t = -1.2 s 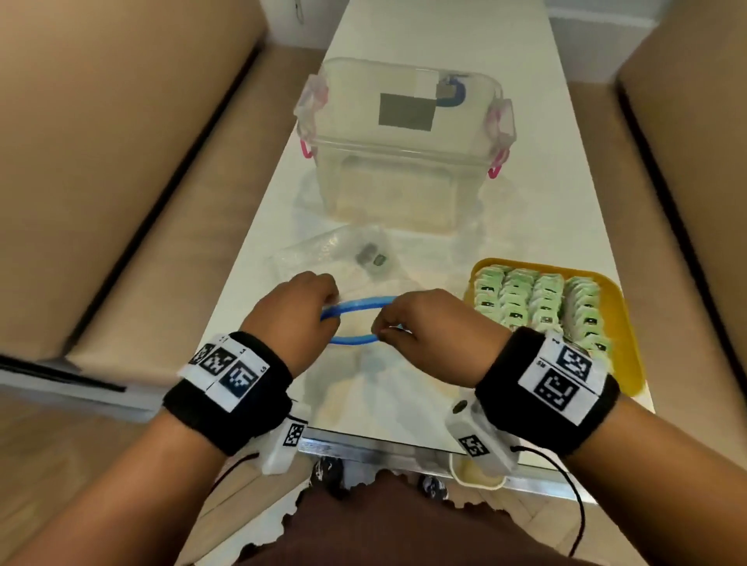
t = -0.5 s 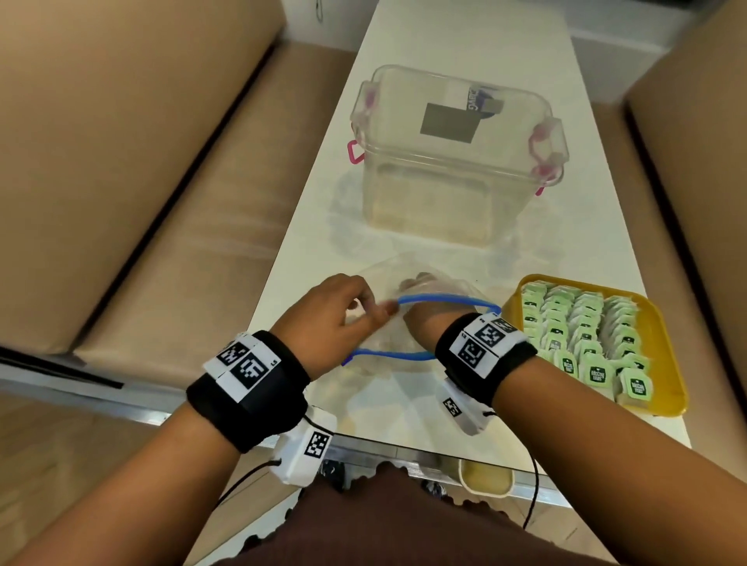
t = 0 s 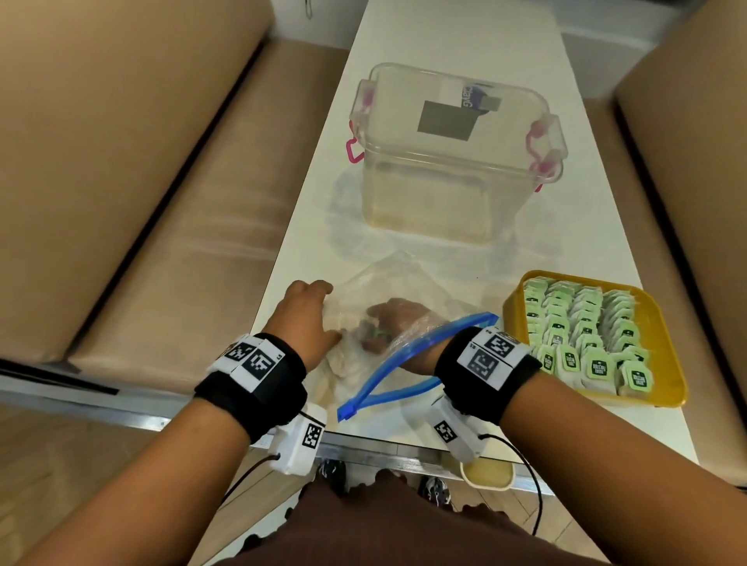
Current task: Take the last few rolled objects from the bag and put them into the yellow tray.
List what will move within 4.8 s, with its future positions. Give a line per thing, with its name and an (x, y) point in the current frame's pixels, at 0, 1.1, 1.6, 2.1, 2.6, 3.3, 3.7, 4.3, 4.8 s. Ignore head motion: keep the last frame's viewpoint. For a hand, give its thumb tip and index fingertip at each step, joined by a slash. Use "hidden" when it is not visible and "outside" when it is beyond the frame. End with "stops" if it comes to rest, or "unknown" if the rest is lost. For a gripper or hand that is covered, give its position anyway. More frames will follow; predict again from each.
clear zip bag with blue seal: (391, 317) (383, 304) (370, 282) (410, 278) stops
rolled tea bag with green tag: hidden hidden hidden hidden hidden hidden (636, 298) (635, 303) (683, 356)
rolled tea bag with green tag: hidden hidden (449, 305) (534, 298) (571, 285) (566, 276) (565, 286) (591, 294) (584, 313)
left hand: (341, 333)/(332, 288) (329, 311)/(317, 306) (307, 294)/(301, 290) (382, 260)/(381, 222) (569, 286)/(589, 261) (555, 271)/(540, 289) (551, 282)/(554, 292) (594, 297)/(593, 298) (592, 313)/(571, 311)
right hand: (365, 345)/(371, 327) (369, 333)/(366, 329) (437, 303)/(449, 291) (523, 297)/(522, 269) (553, 280)/(536, 250) (594, 280)/(583, 284) (618, 277)/(625, 290) (598, 300)/(611, 282) (659, 359)/(680, 349)

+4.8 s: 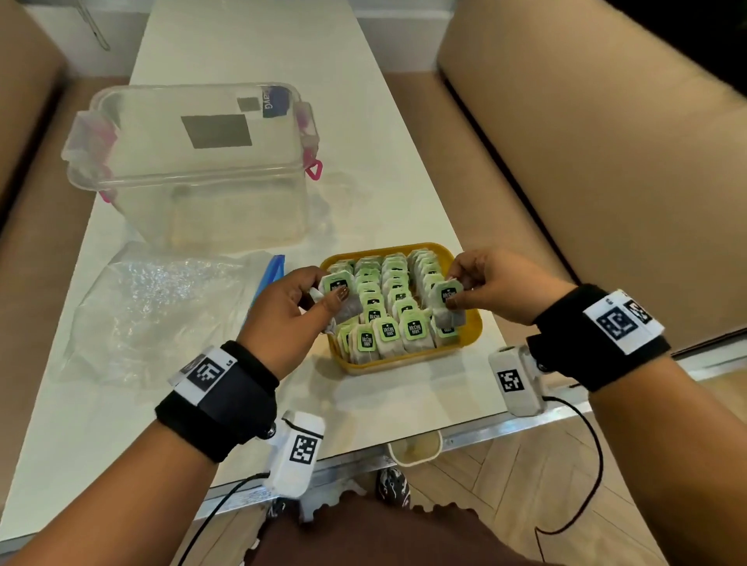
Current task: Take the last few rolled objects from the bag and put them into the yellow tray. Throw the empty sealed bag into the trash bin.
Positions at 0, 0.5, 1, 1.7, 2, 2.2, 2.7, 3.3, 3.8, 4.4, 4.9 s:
clear zip bag with blue seal: (166, 313) (166, 313) (166, 313) (166, 313) (166, 313) (166, 313) (166, 313) (166, 313) (166, 313) (166, 313) (103, 305)
rolled tea bag with green tag: (445, 299) (449, 326) (443, 321) stops
rolled tea bag with green tag: (338, 291) (344, 293) (369, 302) (417, 332) stops
rolled tea bag with green tag: hidden hidden hidden (349, 302) (356, 295) (356, 294) (378, 293) (391, 332) (396, 327) stops
left hand: (345, 289)/(342, 290) (348, 291)/(349, 288) (376, 295)/(373, 299) (344, 304)/(357, 298) (358, 295)/(359, 293) (358, 293)/(363, 278) (385, 307)/(369, 290) (335, 319)/(320, 304) (333, 323)/(327, 307) (139, 288)/(112, 273) (56, 297)/(35, 306)
right hand: (444, 305)/(452, 291) (450, 329)/(445, 310) (382, 295)/(379, 280) (425, 323)/(424, 320) (432, 320)/(432, 324) (421, 317)/(423, 307) (382, 287)/(385, 285) (388, 322)/(394, 318) (442, 278)/(445, 270) (238, 316)/(270, 311) (196, 316)/(234, 317)

